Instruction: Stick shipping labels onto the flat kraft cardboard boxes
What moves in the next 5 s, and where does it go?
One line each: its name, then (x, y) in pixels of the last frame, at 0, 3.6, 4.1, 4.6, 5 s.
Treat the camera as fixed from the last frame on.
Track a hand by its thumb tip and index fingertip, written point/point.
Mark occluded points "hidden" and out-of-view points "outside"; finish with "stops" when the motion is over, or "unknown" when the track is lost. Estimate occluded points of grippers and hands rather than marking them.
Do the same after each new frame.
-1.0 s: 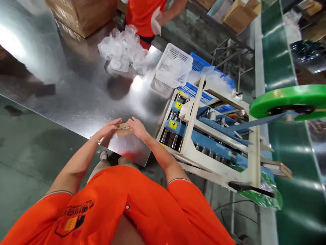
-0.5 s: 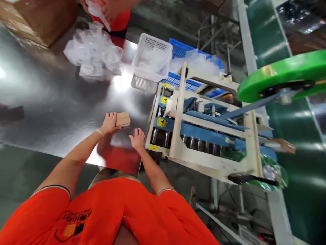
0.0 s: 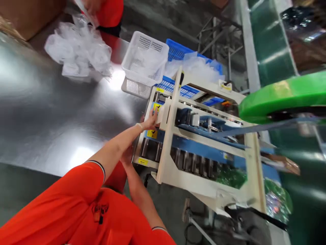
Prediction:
round white item in bubble bag: hidden (107, 60) (106, 68) (64, 106) (19, 122)
right hand: (119, 149)/(119, 142) (104, 51)/(114, 45) (98, 68)/(104, 60) (64, 117)/(66, 108) (21, 134)/(36, 127)

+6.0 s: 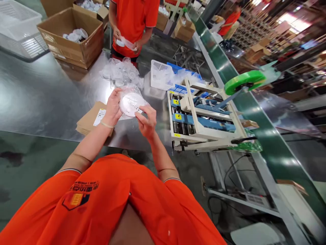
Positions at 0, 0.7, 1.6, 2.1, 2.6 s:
round white item in bubble bag: (131, 103) (135, 105) (136, 105) (140, 125) (141, 110)
left hand: (124, 90)/(120, 92) (127, 94)/(125, 98) (127, 96)/(126, 101) (139, 126)/(136, 125) (120, 127)/(103, 113)
right hand: (137, 115)/(133, 113) (136, 120)/(125, 114) (135, 120)/(125, 113) (144, 118)/(143, 116) (127, 108)/(128, 107)

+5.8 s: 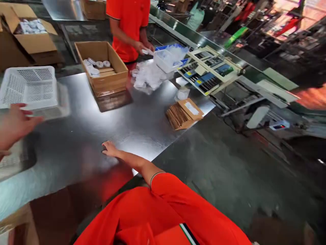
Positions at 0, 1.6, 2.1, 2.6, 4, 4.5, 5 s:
stack of labeled flat kraft boxes: (184, 114) hidden hidden (191, 98) stops
stack of flat kraft boxes with logo: hidden hidden (36, 233) (36, 233) hidden (94, 178) (94, 178)
folded strip of shipping labels: hidden hidden hidden outside hidden (60, 222) outside

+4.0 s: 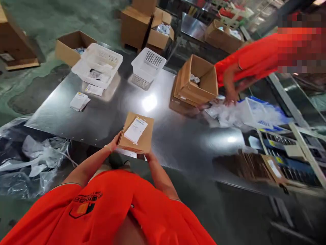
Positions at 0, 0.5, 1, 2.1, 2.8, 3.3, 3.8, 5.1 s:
folded strip of shipping labels: hidden (158, 139) (143, 134) (61, 80) (131, 164) (119, 192) outside outside

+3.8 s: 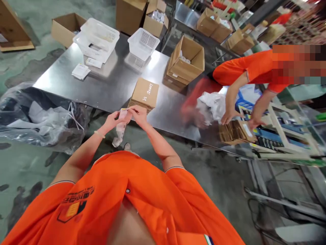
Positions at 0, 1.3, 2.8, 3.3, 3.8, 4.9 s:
folded strip of shipping labels: (122, 125) (144, 116) (134, 119) (137, 111) hidden (131, 116)
white shipping label: hidden (148, 94) (147, 92) (148, 92) (149, 95) (169, 112)
flat kraft box: (146, 92) (146, 92) (146, 92) (146, 92) (149, 96) (169, 113)
right hand: (128, 108)/(128, 112) (147, 109)/(147, 104) (144, 96)/(141, 96) (137, 89)/(141, 82) (157, 101)/(157, 102) (132, 114)/(133, 114)

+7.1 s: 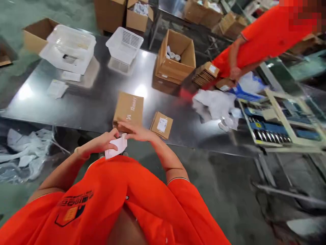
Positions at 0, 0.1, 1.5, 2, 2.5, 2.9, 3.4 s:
folded strip of shipping labels: (116, 146) (115, 147) (40, 144) (54, 149) (64, 133) (98, 135) (115, 139)
white paper slip: hidden hidden (58, 109) (67, 99) stops
left hand: (115, 148)/(114, 139) (110, 146)/(109, 137) (30, 133)/(35, 139) (38, 138)/(37, 140) (49, 116)/(58, 119) (101, 136)/(97, 126) (126, 146)/(120, 140)
right hand: (127, 130)/(127, 126) (113, 138)/(116, 141) (65, 106)/(65, 106) (74, 101)/(75, 100) unknown

